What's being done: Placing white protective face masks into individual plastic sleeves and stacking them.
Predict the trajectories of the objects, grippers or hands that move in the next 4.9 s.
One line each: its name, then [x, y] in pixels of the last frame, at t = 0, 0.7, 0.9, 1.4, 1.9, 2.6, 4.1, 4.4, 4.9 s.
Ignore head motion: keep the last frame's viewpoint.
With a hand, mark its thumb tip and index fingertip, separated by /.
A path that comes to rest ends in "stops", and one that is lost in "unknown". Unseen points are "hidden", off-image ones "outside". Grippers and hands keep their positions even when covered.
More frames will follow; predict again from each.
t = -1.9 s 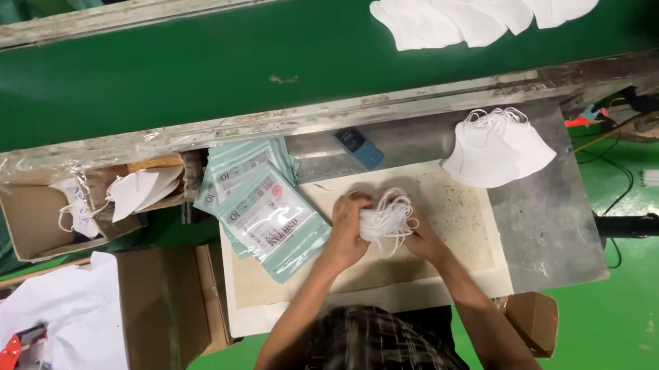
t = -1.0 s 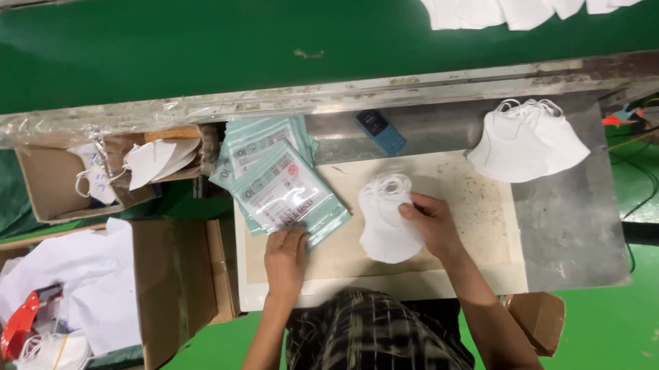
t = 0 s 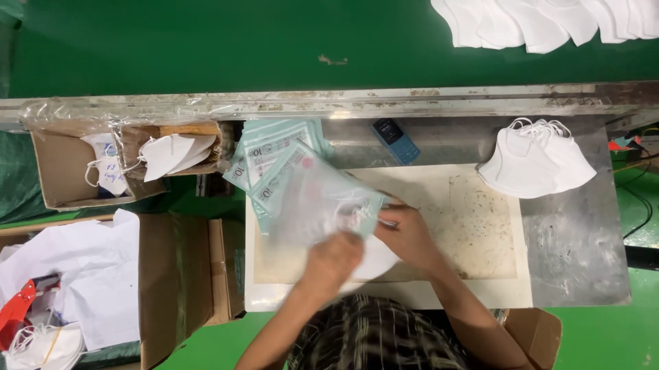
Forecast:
stack of white face masks: [362, 238] [347, 205] [323, 231] [352, 275] [345, 243] [330, 249] hidden hidden hidden
green printed plastic sleeve: [321, 203] [270, 212] [310, 232] [356, 265] [342, 239] [330, 244] hidden hidden hidden
stack of green plastic sleeves: [276, 159] [276, 159] [276, 159] [276, 159] [276, 159] [276, 159] [276, 159] [287, 184] [294, 178]
left hand: [357, 255]/[359, 249] [333, 225]/[316, 201] [356, 242]/[345, 218] [350, 263]/[349, 253] [320, 236]/[318, 225] [295, 229]/[305, 231] [259, 216]/[238, 202] [239, 194]/[245, 196] [240, 196]/[232, 196]
right hand: [372, 223]/[370, 216] [361, 234]/[369, 195] [365, 227]/[358, 209] [366, 267]/[360, 265] [376, 224]/[378, 215] [380, 224]/[377, 199] [390, 195]/[388, 187] [317, 177]/[337, 150] [328, 170]/[334, 159]

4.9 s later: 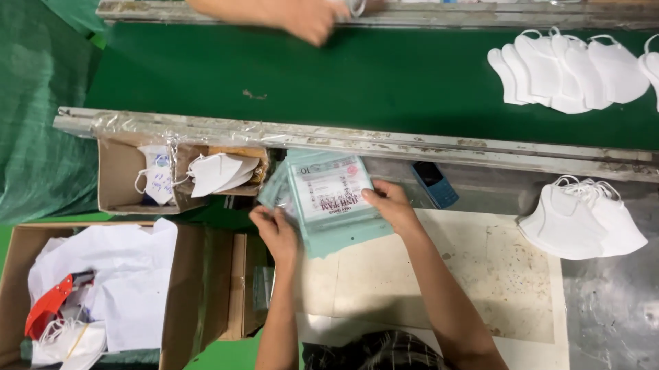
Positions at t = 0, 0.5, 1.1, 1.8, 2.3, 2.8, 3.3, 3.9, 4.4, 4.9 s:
stack of green plastic sleeves: [332, 198] [347, 199] [335, 206] [338, 200] [349, 187] stops
green printed plastic sleeve: [278, 190] [245, 206] [333, 200] [337, 195] [332, 186] stops
stack of white face masks: [566, 72] [566, 72] [566, 72] [566, 72] [566, 72] [566, 72] [566, 72] [459, 44] [439, 244] [440, 244]
left hand: [276, 209]/[268, 208] [223, 223]/[224, 219] [309, 190]/[293, 179] [306, 189]/[286, 167] [328, 288]/[320, 267] unknown
right hand: [364, 193]/[370, 181] [372, 190]/[372, 187] [378, 178]/[384, 172] [362, 195]/[381, 169] [369, 190]/[380, 172] [416, 226]/[417, 212] [554, 179]/[551, 166] [471, 109]/[477, 84] [464, 260]/[487, 211] [450, 263]/[474, 209]

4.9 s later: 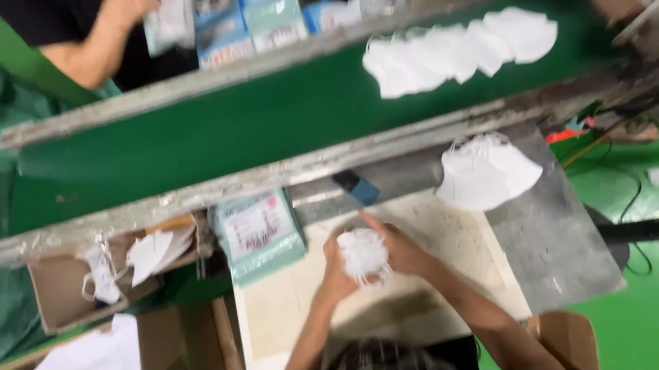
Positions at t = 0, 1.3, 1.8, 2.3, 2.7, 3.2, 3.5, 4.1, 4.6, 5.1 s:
green printed plastic sleeve: [258, 231] [258, 231] [259, 235] [279, 238] [306, 234] [250, 273] [268, 257] [294, 230] [279, 289] [310, 280]
stack of white face masks: [364, 254] [356, 275] [347, 268] [316, 283] [342, 273] [302, 267] [305, 262] [308, 241] [298, 284] [310, 288]
left hand: [374, 274]/[353, 235] [339, 284]/[334, 259] [249, 269]/[247, 260] [274, 286]/[270, 276] [320, 298]/[308, 288] [291, 285]/[280, 266] [299, 282]/[286, 265] [334, 329]/[333, 321] [277, 294]/[259, 263] [268, 295]/[264, 284]
right hand: [367, 270]/[367, 213] [358, 275]/[346, 257] [350, 259]/[343, 252] [310, 272]/[306, 267] [337, 266]/[333, 260] [324, 263]/[314, 232] [317, 270]/[312, 264] [324, 244]/[317, 238] [313, 286]/[304, 279] [331, 271]/[324, 258]

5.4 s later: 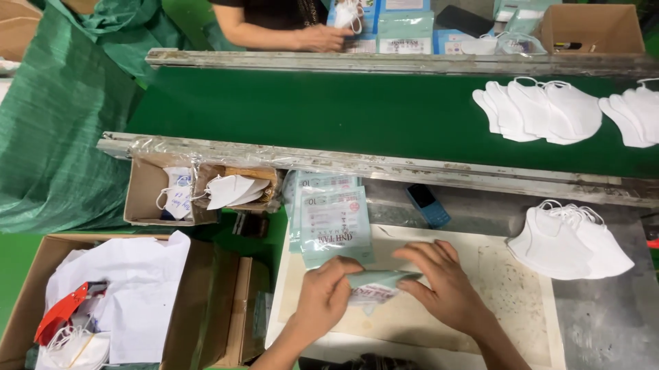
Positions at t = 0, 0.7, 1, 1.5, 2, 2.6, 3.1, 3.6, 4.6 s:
green printed plastic sleeve: [373, 286] [389, 280] [209, 176] hidden hidden hidden hidden hidden hidden
stack of white face masks: [371, 294] [389, 284] [228, 185] hidden hidden hidden hidden hidden hidden
stack of white face masks: [537, 111] [537, 111] [537, 111] [537, 111] [566, 119] [465, 279] [435, 280] [441, 306] [425, 277]
left hand: [350, 278]/[359, 270] [369, 284]/[375, 273] [156, 214]/[174, 209] [376, 131]/[374, 123] [556, 114]/[514, 100] [457, 304]/[462, 232] [434, 300]/[427, 256] [423, 310]/[421, 287] [415, 281]/[412, 255]
right hand: [401, 277]/[401, 261] [402, 280]/[405, 279] [435, 263]/[445, 234] [517, 224]/[527, 200] [569, 142]/[573, 132] [482, 283]/[498, 235] [446, 291]/[481, 243] [497, 291]/[498, 249] [428, 285]/[426, 266]

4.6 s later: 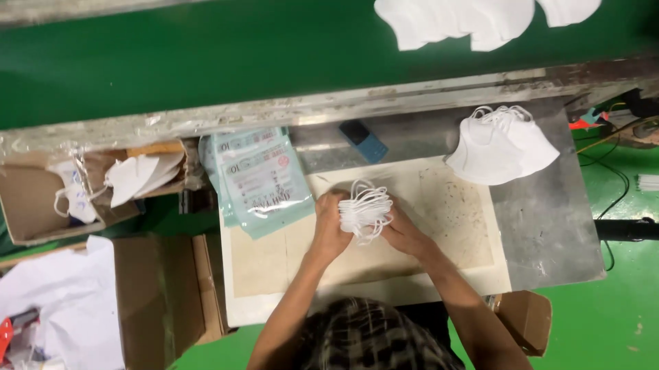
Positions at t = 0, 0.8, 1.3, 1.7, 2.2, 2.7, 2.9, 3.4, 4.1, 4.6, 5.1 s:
stack of white face masks: [364, 214] [335, 250] [341, 258] [352, 236] [312, 214] [335, 245] [334, 265] [308, 253] [314, 251] [310, 264] [306, 258]
green printed plastic sleeve: [268, 188] [287, 200] [297, 223] [327, 188] [245, 217] [306, 241] [330, 264] [313, 232] [313, 237] [307, 250] [307, 245]
left hand: [355, 220]/[347, 196] [289, 246]/[291, 233] [306, 248]/[303, 242] [336, 255]/[320, 238] [303, 228]/[295, 208] [362, 320]/[355, 302] [326, 273]/[319, 256] [280, 243]/[275, 229] [294, 244]/[294, 235] [292, 254]/[292, 242] [291, 254]/[286, 241]
right hand: [367, 222]/[363, 204] [344, 235]/[337, 227] [340, 242]/[340, 234] [361, 224]/[357, 219] [333, 225]/[335, 195] [360, 236]/[348, 225] [353, 259]/[347, 256] [356, 216]/[358, 209] [329, 235]/[327, 220] [326, 248]/[328, 243] [323, 242]/[331, 236]

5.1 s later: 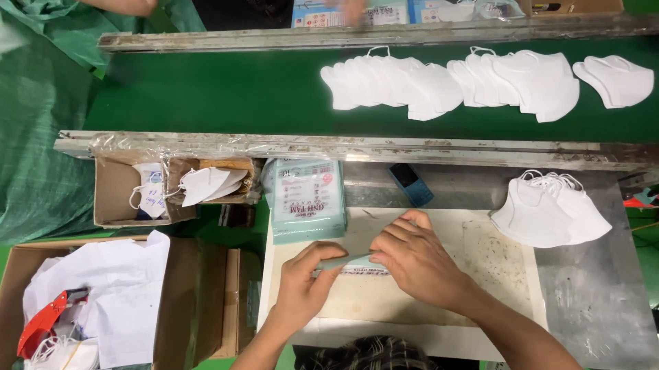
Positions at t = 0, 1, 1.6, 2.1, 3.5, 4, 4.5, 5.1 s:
stack of white face masks: [515, 82] [515, 82] [515, 82] [515, 82] [510, 119] [391, 282] [363, 283] [365, 283]
red and purple cloth masks: hidden hidden hidden hidden [449, 223] [449, 223] [439, 215] [419, 5]
left hand: [342, 265]/[340, 252] [333, 258]/[335, 250] [333, 256]/[337, 252] [76, 154]/[105, 141] [448, 138]/[438, 109] [362, 294]/[370, 262] [365, 292]/[358, 276] [351, 292]/[352, 279]
right hand: [371, 260]/[379, 257] [380, 251]/[381, 249] [370, 260]/[370, 245] [425, 242]/[420, 214] [497, 142]/[542, 80] [405, 290]/[401, 239] [449, 236]/[457, 218] outside

